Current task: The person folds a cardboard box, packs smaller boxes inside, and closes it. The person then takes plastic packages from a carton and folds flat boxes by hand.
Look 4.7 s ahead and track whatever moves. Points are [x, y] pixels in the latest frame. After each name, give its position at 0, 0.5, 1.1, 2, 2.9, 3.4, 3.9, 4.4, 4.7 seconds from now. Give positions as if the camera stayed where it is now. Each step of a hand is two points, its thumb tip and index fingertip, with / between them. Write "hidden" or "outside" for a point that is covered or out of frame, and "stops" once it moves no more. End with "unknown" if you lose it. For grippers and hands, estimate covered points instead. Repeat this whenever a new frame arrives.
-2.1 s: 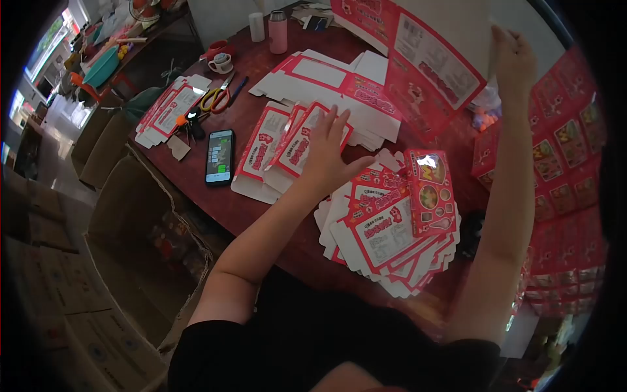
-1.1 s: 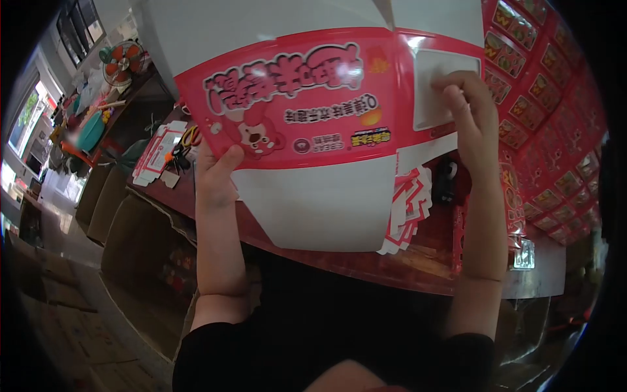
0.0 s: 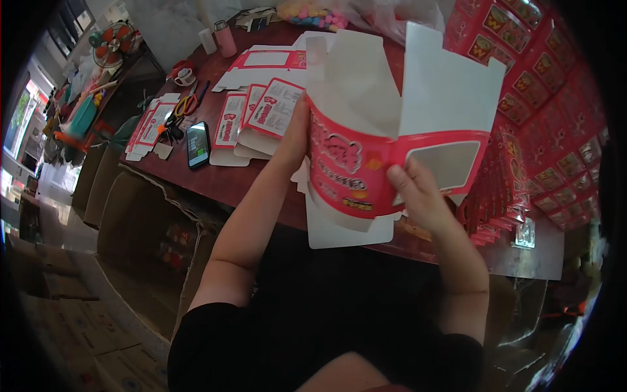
large pink cardboard box with bear print: [382, 157] [351, 164] [363, 143] [333, 186] [335, 172] [346, 183] [346, 184] [253, 143] [194, 131]
left hand: [304, 99]/[319, 93] [275, 86]/[288, 86] [269, 86]/[275, 90] [309, 153]/[285, 100] [314, 143]/[295, 104] [319, 159]/[308, 116] [322, 149]/[311, 116] [214, 95]/[217, 93] [232, 142]/[227, 122]
right hand: [388, 167]/[382, 171] [355, 203]/[363, 206] [468, 122]/[478, 108] [387, 150]/[384, 120] [360, 154]/[395, 97] [376, 155]/[378, 122] [366, 157]/[368, 115] [458, 110]/[450, 97] [390, 182]/[396, 127]

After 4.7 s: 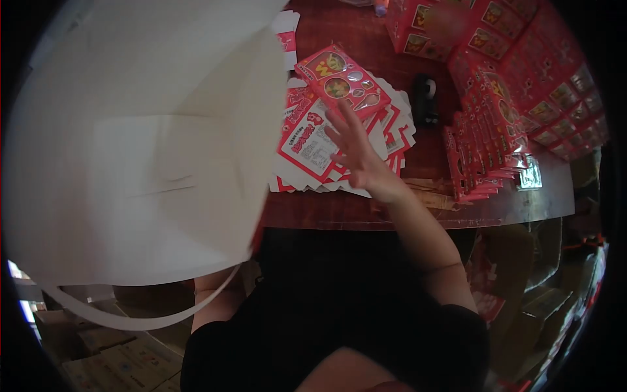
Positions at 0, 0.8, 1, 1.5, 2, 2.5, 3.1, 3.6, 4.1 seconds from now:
large pink cardboard box with bear print: [152, 167] [369, 190] [415, 190] [367, 181] [361, 197] stops
stack of four small pink boxes: [502, 113] [502, 113] [502, 113] [502, 113] [502, 113] [500, 117] [488, 196] [471, 188] [470, 188]
pile of flat pink and white boxes: [333, 132] [333, 132] [302, 119] [297, 93] [286, 103] stops
left hand: [182, 172]/[173, 151] [359, 176]/[366, 140] [342, 171]/[348, 134] [307, 99]/[307, 71] [401, 139]/[407, 118] [514, 110]/[500, 120] [454, 227]/[484, 148] [440, 210]/[477, 134] [439, 209]/[479, 140]
right hand: [347, 174]/[349, 100] [464, 125]/[445, 121] [502, 105]/[487, 107] [418, 95]/[411, 99] [532, 103]/[538, 100] [521, 121]/[509, 124] [452, 230]/[469, 210] [443, 241]/[480, 207] [441, 229]/[480, 205]

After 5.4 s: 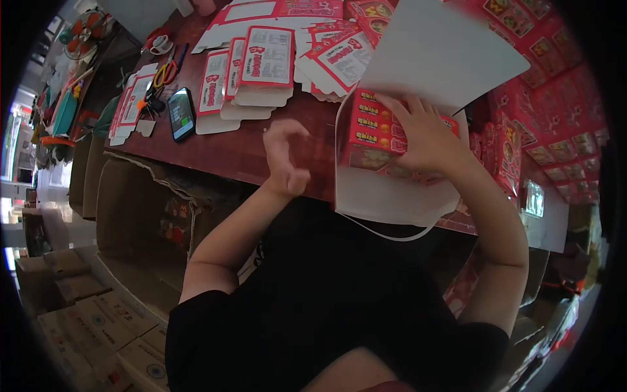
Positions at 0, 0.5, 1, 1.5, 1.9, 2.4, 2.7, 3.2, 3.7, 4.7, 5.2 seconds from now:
stack of four small pink boxes: [397, 135] [396, 173] [397, 179] stops
left hand: [317, 175]/[294, 122] [356, 207]/[336, 152] [359, 205]/[333, 155] [311, 174]/[276, 132] [191, 128]/[171, 129] [197, 134]/[179, 131] [195, 135]/[171, 135] [193, 134]/[170, 137] [192, 135]/[170, 137] [174, 119]/[170, 112] [183, 44]/[168, 37]
right hand: [399, 160]/[383, 96] [380, 205]/[376, 136] [394, 190]/[382, 130] [391, 169]/[384, 125] [433, 165]/[427, 117] [461, 174]/[464, 133] [512, 164]/[516, 140] [513, 174]/[508, 169] [516, 159]/[509, 157] [515, 162]/[506, 163] [514, 159]/[503, 161]

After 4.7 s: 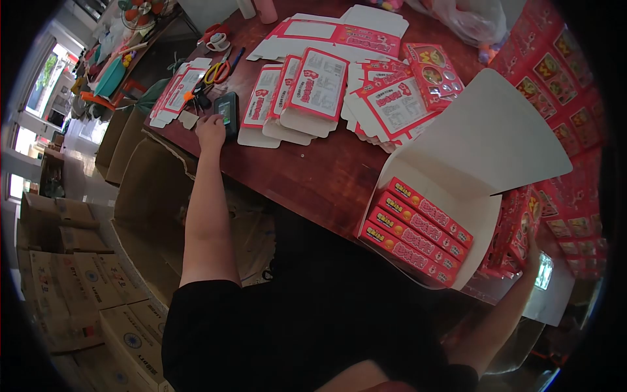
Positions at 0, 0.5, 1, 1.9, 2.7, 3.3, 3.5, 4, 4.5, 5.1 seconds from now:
large pink cardboard box with bear print: [429, 216] [429, 216] [429, 216] [429, 216] [429, 216] [429, 216] [429, 216] [429, 216] [429, 216] [422, 232]
stack of four small pink boxes: [522, 223] [522, 223] [522, 223] [537, 272] [532, 278] [537, 291] [561, 307] [501, 177] [441, 181] [442, 222]
left hand: [218, 120]/[215, 112] [241, 56]/[227, 45] [501, 245]/[514, 220] [543, 265]/[529, 221] [500, 283]/[540, 234] [514, 295]/[547, 249] [529, 321]/[576, 257] [402, 261]/[424, 212] [402, 275]/[418, 244] [468, 131]/[466, 123]
right hand: [532, 233]/[524, 232] [531, 230]/[521, 231] [529, 235]/[517, 235] [530, 286]/[539, 275] [502, 296]/[519, 278] [505, 300]/[522, 288] [525, 326]/[546, 303] [498, 234]/[557, 185] [446, 215]/[463, 149] [445, 255]/[480, 190]

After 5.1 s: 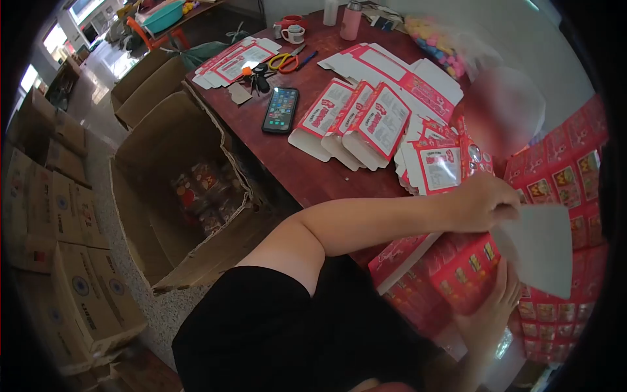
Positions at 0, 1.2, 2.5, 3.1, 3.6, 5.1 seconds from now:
large pink cardboard box with bear print: [436, 279] [429, 268] [435, 268] [437, 266] [437, 267] [444, 278]
stack of four small pink boxes: [470, 274] [449, 251] hidden hidden hidden hidden
black tape dispenser: [494, 243] [494, 243] [494, 243] [494, 243] [494, 243] [499, 256]
left hand: [511, 217]/[511, 211] [445, 195]/[443, 191] [435, 232]/[443, 231] [409, 302]/[441, 275] [407, 293]/[422, 283] [423, 314]/[437, 317]
right hand: [458, 300]/[505, 258] [439, 275]/[460, 232] [475, 282]/[477, 273] [431, 324]/[461, 294] [439, 323]/[450, 310] [487, 267]/[494, 272]

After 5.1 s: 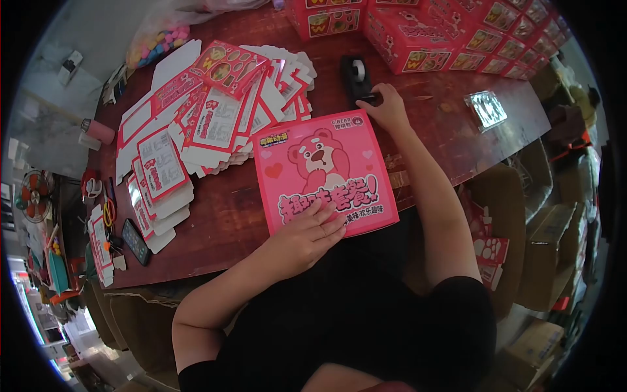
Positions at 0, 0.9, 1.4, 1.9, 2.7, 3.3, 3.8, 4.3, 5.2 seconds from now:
large pink cardboard box with bear print: [325, 178] [377, 109] [377, 108] [377, 109] [380, 103] [376, 107] [373, 107] [371, 109] [379, 97]
black tape dispenser: [357, 81] [430, 95] stops
left hand: [330, 242]/[344, 230] [381, 160]/[391, 147] [405, 157]/[411, 135] [404, 148]/[420, 129] [390, 144]/[394, 117] [351, 158]/[355, 139] [343, 158]/[350, 139] [338, 159]/[354, 139] [332, 130]/[329, 115]
right hand: [362, 103]/[377, 95] [446, 117]/[444, 118] [441, 133]/[440, 132] [424, 147]/[443, 128] [437, 110]/[435, 110] [431, 125]/[431, 125] [394, 161]/[393, 150] [356, 157]/[374, 130] [425, 125]/[438, 112]

